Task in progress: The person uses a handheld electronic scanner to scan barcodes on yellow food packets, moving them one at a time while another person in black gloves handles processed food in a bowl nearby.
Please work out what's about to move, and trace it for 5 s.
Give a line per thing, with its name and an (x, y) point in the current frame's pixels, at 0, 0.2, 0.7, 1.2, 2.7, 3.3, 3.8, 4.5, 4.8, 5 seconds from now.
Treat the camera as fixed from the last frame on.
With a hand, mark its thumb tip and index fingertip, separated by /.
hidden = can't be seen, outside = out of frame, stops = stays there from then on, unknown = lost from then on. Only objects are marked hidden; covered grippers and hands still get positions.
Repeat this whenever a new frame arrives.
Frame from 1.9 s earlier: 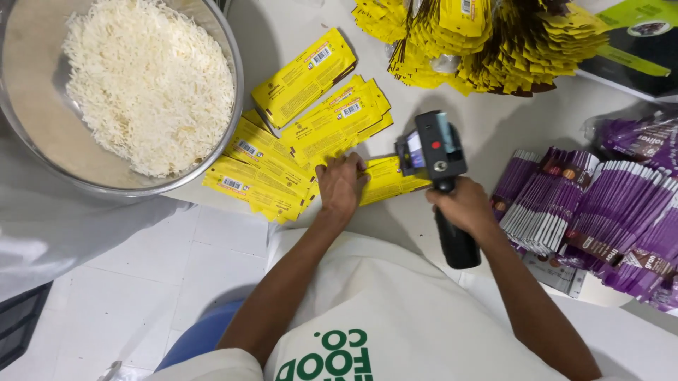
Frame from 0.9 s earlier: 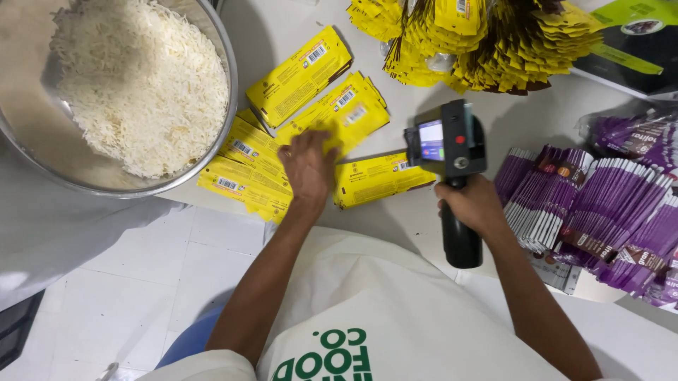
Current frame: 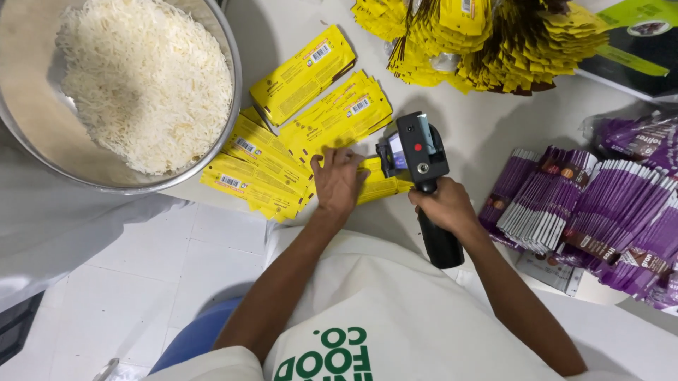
black handheld scanner: (422, 168) (448, 161) (419, 170) (438, 163) (461, 159) (466, 158) (431, 167) (437, 162) (469, 157) (469, 158)
yellow barcode packet: hidden hidden hidden (377, 179) (341, 127) (321, 122) hidden hidden hidden hidden
yellow barcode packet: hidden hidden hidden hidden (384, 176) (376, 161) (327, 120) hidden hidden hidden
left hand: (368, 173)/(364, 161) (363, 171)/(361, 165) (365, 176)/(358, 168) (359, 169)/(353, 161) (329, 149)/(323, 135) (345, 156)/(344, 153) (362, 177)/(357, 170) (362, 171)/(360, 161) stops
right hand: (407, 195)/(416, 198) (428, 191)/(437, 195) (407, 199)/(415, 204) (419, 194)/(427, 202) (428, 191)/(440, 197) (435, 187)/(450, 190) (415, 194)/(429, 198) (417, 194)/(428, 199) (441, 190)/(450, 196) (437, 191)/(449, 196)

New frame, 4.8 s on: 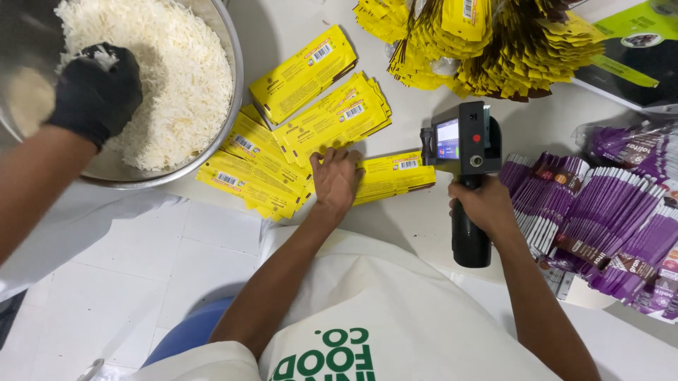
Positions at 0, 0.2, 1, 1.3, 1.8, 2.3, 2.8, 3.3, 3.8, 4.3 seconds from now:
black handheld scanner: (469, 160) (469, 161) (452, 167) (421, 168) (435, 168) (466, 162) (469, 162) (421, 171) (471, 162) (428, 167)
yellow barcode packet: hidden hidden hidden hidden (378, 180) (379, 174) (334, 128) hidden hidden hidden
yellow barcode packet: hidden hidden hidden hidden hidden hidden hidden (376, 181) (371, 156) (334, 127)
left hand: (360, 170)/(359, 160) (362, 169)/(362, 160) (345, 153)/(343, 143) (361, 171)/(359, 161) (356, 170)/(351, 160) (351, 171)/(349, 169) (359, 172)/(358, 169) (364, 176)/(359, 165) (344, 163)/(339, 162) (360, 174)/(354, 166)
right hand: (440, 192)/(449, 198) (436, 192)/(448, 198) (428, 197)/(433, 205) (406, 196)/(414, 200) (414, 198)/(423, 204) (435, 190)/(446, 196) (439, 190)/(447, 200) (404, 202)/(415, 203) (435, 190)/(450, 191) (410, 196)/(420, 199)

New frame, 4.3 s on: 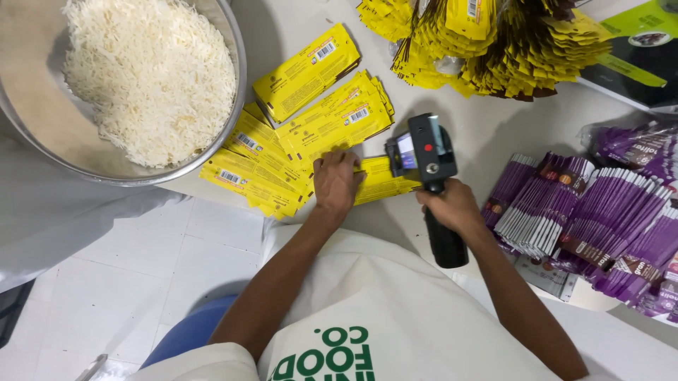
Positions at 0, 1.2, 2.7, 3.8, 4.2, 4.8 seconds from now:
black handheld scanner: (430, 167) (428, 169) (421, 170) (461, 160) (469, 163) (419, 174)
right hand: (412, 197)/(423, 200) (410, 197)/(419, 203) (403, 197)/(415, 203) (434, 192)/(445, 195) (437, 190)/(451, 196) (406, 203)/(414, 207)

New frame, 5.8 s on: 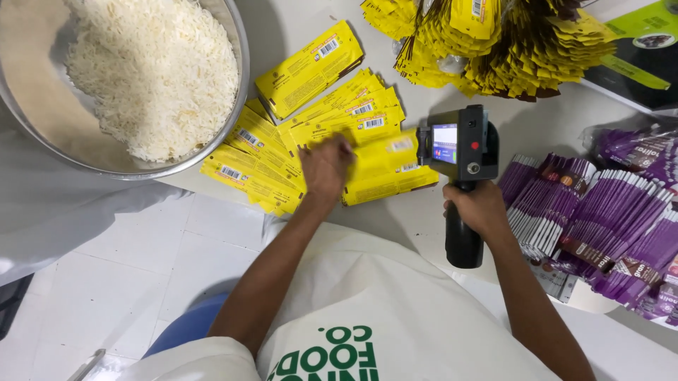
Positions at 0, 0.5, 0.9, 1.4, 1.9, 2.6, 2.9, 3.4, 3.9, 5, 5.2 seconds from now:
black handheld scanner: (465, 163) (438, 167) (477, 162) (451, 166) (462, 163) (468, 162) (422, 171) (466, 163) (438, 165) (420, 172) (441, 167)
yellow barcode packet: (378, 157) (353, 127) hidden hidden hidden hidden hidden hidden hidden hidden hidden
yellow barcode packet: hidden hidden hidden (384, 177) (383, 170) (339, 122) hidden hidden hidden hidden hidden
yellow barcode packet: hidden hidden hidden hidden hidden (380, 156) (343, 116) hidden hidden hidden hidden
yellow barcode packet: hidden hidden hidden hidden hidden hidden (379, 180) (365, 133) (350, 130) hidden hidden
left hand: (350, 158)/(346, 155) (365, 176)/(358, 168) (363, 176)/(357, 172) (350, 158)/(345, 151) (356, 168)/(353, 166) (351, 160)/(347, 156) (365, 177)/(358, 167) (332, 141)/(328, 135) (366, 171)/(365, 161) (365, 176)/(359, 167) (364, 177)/(360, 173)
right hand: (436, 193)/(448, 198) (419, 195)/(430, 203) (451, 189)/(456, 203) (433, 195)/(440, 202) (438, 191)/(445, 199) (438, 191)/(449, 196) (407, 198)/(414, 205) (432, 191)/(451, 190) (422, 192)/(431, 196) (405, 200)/(414, 205) (429, 194)/(437, 199)

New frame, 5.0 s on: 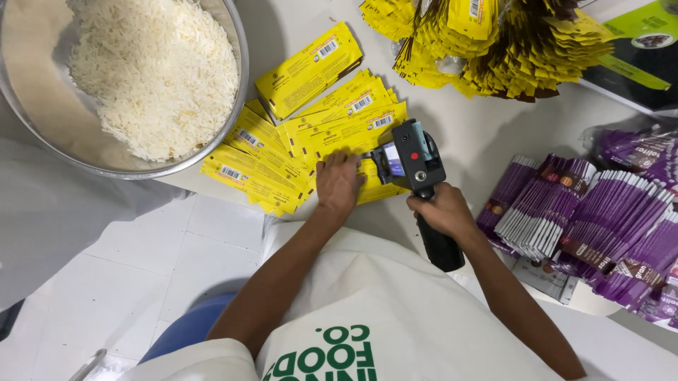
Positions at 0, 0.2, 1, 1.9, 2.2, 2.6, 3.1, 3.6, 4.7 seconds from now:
black handheld scanner: (418, 174) (440, 168) (473, 164) (454, 170) (430, 173) (455, 172) (463, 166) (428, 174) (474, 176)
yellow barcode packet: hidden hidden hidden hidden (380, 179) (356, 133) (351, 136) hidden hidden
yellow barcode packet: hidden hidden hidden hidden hidden (385, 179) (384, 171) (358, 130) hidden
left hand: (364, 178)/(359, 169) (364, 179)/(360, 175) (364, 165)/(361, 160) (345, 152)/(336, 128) (365, 176)/(362, 163) (344, 148)/(336, 139) (359, 169)/(355, 161) (369, 175)/(365, 165) (323, 100)/(285, 50)
right hand: (404, 202)/(413, 207) (428, 196)/(436, 201) (446, 194)/(454, 198) (426, 198)/(449, 196) (413, 199)/(422, 202) (429, 199)/(442, 201) (435, 192)/(451, 194) (409, 197)/(418, 206) (456, 203)/(458, 201)

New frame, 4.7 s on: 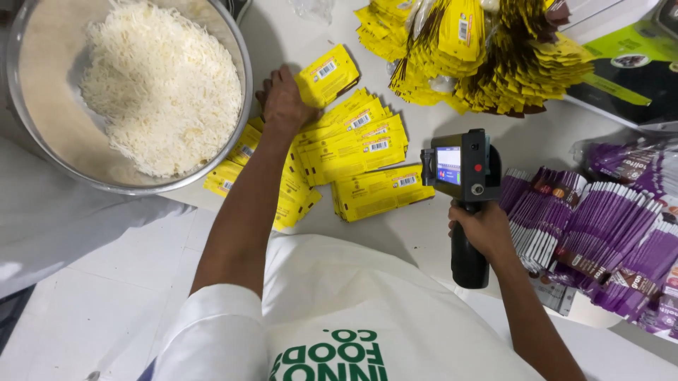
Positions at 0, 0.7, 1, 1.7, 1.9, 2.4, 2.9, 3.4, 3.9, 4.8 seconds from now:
black handheld scanner: (468, 186) (465, 180) (457, 187) (473, 187) (476, 190) (441, 191) (437, 183) (414, 190) (435, 188) (415, 191)
neat stack of yellow packets: (315, 85) (321, 99) (257, 184) (237, 178) stops
fanned pile of yellow packets: (350, 139) (350, 139) (350, 139) (354, 135) (347, 113) (336, 117) stops
left hand: (322, 115)/(286, 69) (331, 143)/(299, 120) (284, 202)/(252, 191) (355, 162)/(337, 125) (346, 136)/(335, 104) (362, 193)/(357, 180) (360, 192)/(355, 188) (364, 193)/(361, 180) (358, 183)/(355, 174) (362, 194)/(357, 185)
right hand: (452, 213)/(454, 210) (432, 205)/(456, 194) (422, 213)/(441, 209) (434, 215)/(451, 210) (438, 217)/(456, 213) (426, 218)/(431, 228) (427, 208)/(435, 213) (403, 217)/(413, 219) (419, 212)/(426, 218) (406, 218)/(418, 218)

